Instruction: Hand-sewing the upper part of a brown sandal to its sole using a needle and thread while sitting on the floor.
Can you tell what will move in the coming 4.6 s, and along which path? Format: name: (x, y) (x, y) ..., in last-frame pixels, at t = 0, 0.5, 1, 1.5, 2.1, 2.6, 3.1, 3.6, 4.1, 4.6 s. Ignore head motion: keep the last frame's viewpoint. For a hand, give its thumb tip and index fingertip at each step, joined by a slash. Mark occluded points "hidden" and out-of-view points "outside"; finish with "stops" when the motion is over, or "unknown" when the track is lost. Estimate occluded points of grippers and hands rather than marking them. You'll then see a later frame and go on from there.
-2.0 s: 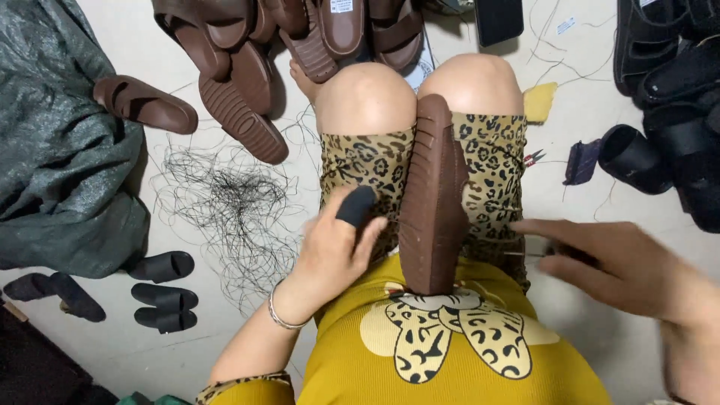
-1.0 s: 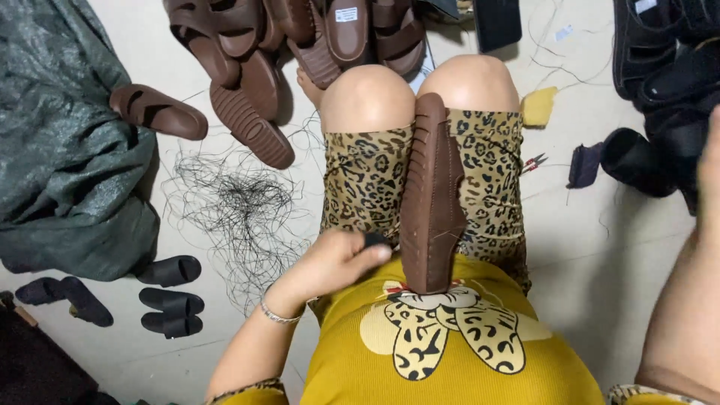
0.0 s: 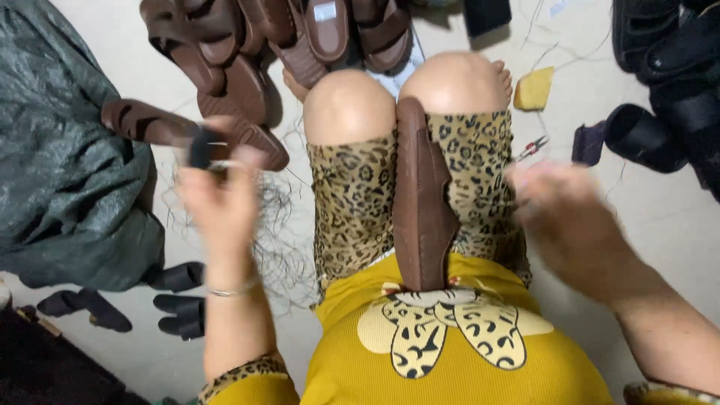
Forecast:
wooden-handled sewing awl: hidden (482, 229) (449, 229) (479, 233) hidden hidden hidden hidden hidden (480, 220)
black sewing thread: hidden hidden hidden (434, 230) (449, 221) (450, 217) hidden hidden hidden (396, 220)
left hand: (252, 147)/(232, 126) (423, 263)/(396, 163) (422, 262)/(398, 188) (420, 242)/(414, 232) (432, 249)/(423, 272) (445, 260)/(439, 275) (346, 236)/(364, 221) (360, 196)/(383, 174) (256, 106)/(279, 119) (417, 250)/(403, 168)
right hand: (525, 204)/(504, 181) (482, 253)/(444, 227) (430, 236)/(424, 207) (495, 241)/(476, 218) (464, 227)/(447, 234) (459, 216)/(434, 215) (534, 149)/(536, 146) (479, 252)/(466, 209) (502, 171)/(493, 206) (484, 244)/(440, 218)

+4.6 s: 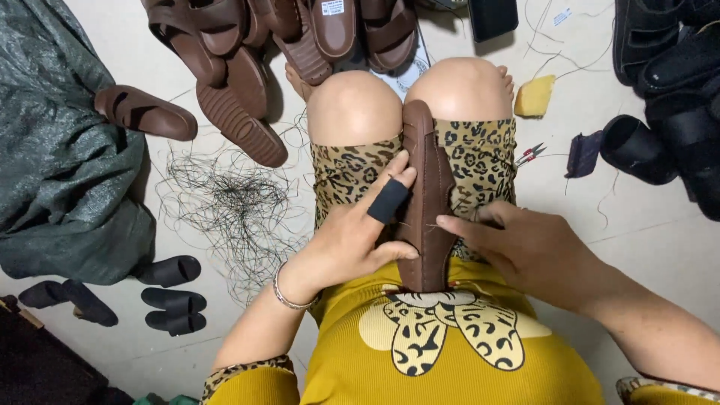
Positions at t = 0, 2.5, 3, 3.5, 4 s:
wooden-handled sewing awl: (481, 226) (478, 244) (459, 223) (611, 202) (708, 136)
black sewing thread: (401, 223) (401, 225) (422, 225) hidden hidden
left hand: (419, 254)/(409, 171) (396, 239)/(382, 214) (413, 242)/(416, 227) (347, 209)/(326, 185) (443, 255)/(408, 252)
right hand: (484, 250)/(442, 222) (486, 301)/(478, 264) (474, 250)/(462, 217) (539, 216)/(550, 168) (658, 118)/(673, 137)

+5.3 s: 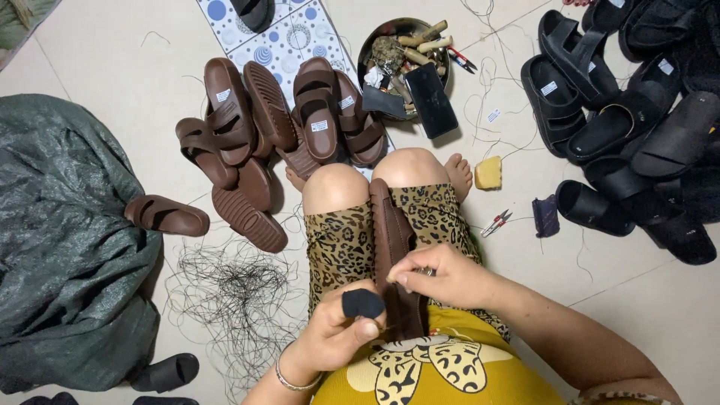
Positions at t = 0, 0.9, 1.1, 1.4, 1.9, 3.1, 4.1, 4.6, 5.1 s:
wooden-handled sewing awl: (428, 272) (425, 265) (424, 263) (432, 260) (442, 256) (425, 254) hidden hidden (506, 199)
black sewing thread: (384, 292) hidden hidden hidden hidden (397, 254) (510, 205) (332, 188) hidden
left hand: (376, 323)/(380, 326) (367, 222)/(372, 206) (334, 186)/(350, 174) (264, 184)/(278, 198) (394, 286)/(372, 211) (388, 265)/(389, 254) (362, 292)/(343, 302) (306, 153)/(310, 144) (245, 174)/(235, 177)
right hand: (398, 279)/(386, 282) (441, 286)/(437, 277) (426, 269)/(420, 288) (469, 203)/(469, 196) (447, 273)/(409, 255) (437, 262)/(417, 235) (588, 161)/(568, 184) (431, 283)/(424, 277) (481, 205)/(478, 178)

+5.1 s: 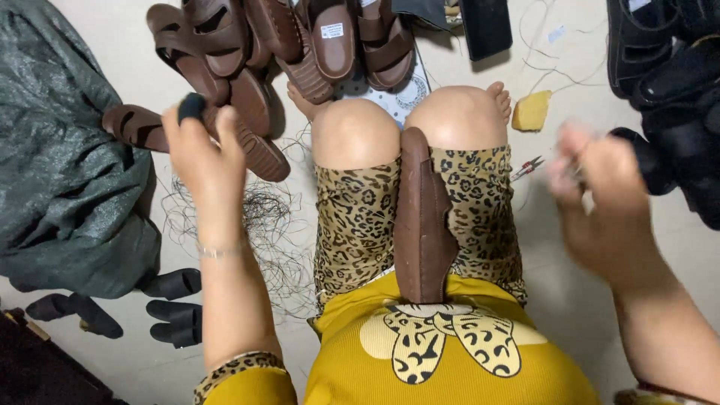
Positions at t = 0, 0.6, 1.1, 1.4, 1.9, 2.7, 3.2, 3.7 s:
wooden-handled sewing awl: (579, 178) (478, 229) (466, 232) (458, 233) (477, 229) (457, 232) (528, 229) (495, 226)
black sewing thread: hidden hidden hidden (399, 235) (399, 232) (428, 234) (447, 236) hidden
left hand: (237, 111)/(223, 112) (418, 257)/(406, 173) (417, 251)/(386, 169) (402, 258)/(385, 194) (419, 258)/(405, 174) (383, 270)/(400, 257) (367, 223)/(361, 202) (443, 263)/(438, 274)
right hand: (542, 180)/(544, 142) (490, 255)/(441, 226) (440, 234)/(429, 218) (463, 245)/(446, 221) (478, 245)/(440, 226) (443, 237)/(440, 208) (508, 243)/(486, 215) (464, 227)/(463, 230)

